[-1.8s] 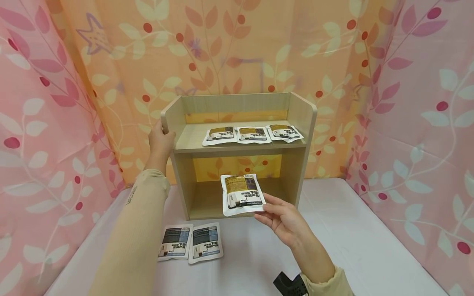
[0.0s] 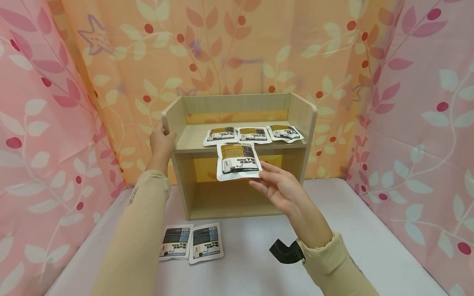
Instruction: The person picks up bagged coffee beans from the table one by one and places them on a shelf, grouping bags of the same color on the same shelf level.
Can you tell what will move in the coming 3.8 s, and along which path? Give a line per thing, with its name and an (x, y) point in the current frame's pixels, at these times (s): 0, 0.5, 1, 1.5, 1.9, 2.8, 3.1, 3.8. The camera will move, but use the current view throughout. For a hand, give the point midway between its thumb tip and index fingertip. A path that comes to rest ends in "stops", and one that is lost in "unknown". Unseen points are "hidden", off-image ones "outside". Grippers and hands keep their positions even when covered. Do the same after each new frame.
white coffee bag with yellow label: (238, 161) (232, 153) (223, 147) (216, 142) (210, 140) (193, 140) (193, 136) (193, 136)
right hand: (259, 168) (251, 159) (240, 153) (230, 147) (223, 144) (208, 140) (203, 138) unknown

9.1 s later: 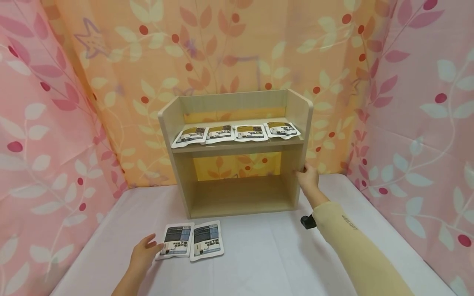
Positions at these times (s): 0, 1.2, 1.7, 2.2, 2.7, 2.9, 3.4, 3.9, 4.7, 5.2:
white coffee bag with blue label: (176, 241) (177, 239) (182, 240) (183, 238) (182, 236) (183, 234) (191, 231) (198, 223) (208, 216) (210, 211)
left hand: (156, 241) (160, 249) (165, 249) (171, 250) (174, 245) (175, 243) (180, 238) (186, 228) (195, 218) (200, 214)

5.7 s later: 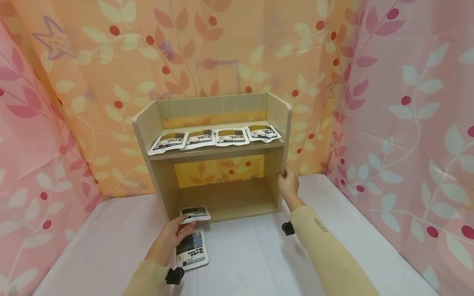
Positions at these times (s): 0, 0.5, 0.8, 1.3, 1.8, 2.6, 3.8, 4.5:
left hand: (183, 218) (179, 220) (176, 217) (166, 222) (161, 231) (162, 252) unknown

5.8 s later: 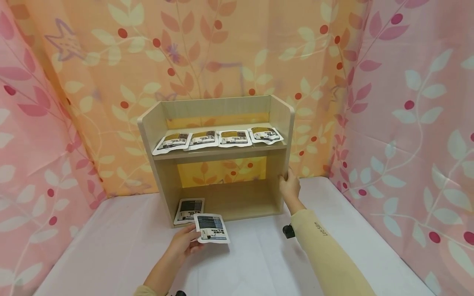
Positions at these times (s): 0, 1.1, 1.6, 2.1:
white coffee bag with blue label: (211, 228) (218, 221) (219, 214) hidden
left hand: (196, 231) (204, 225) (205, 225) unknown

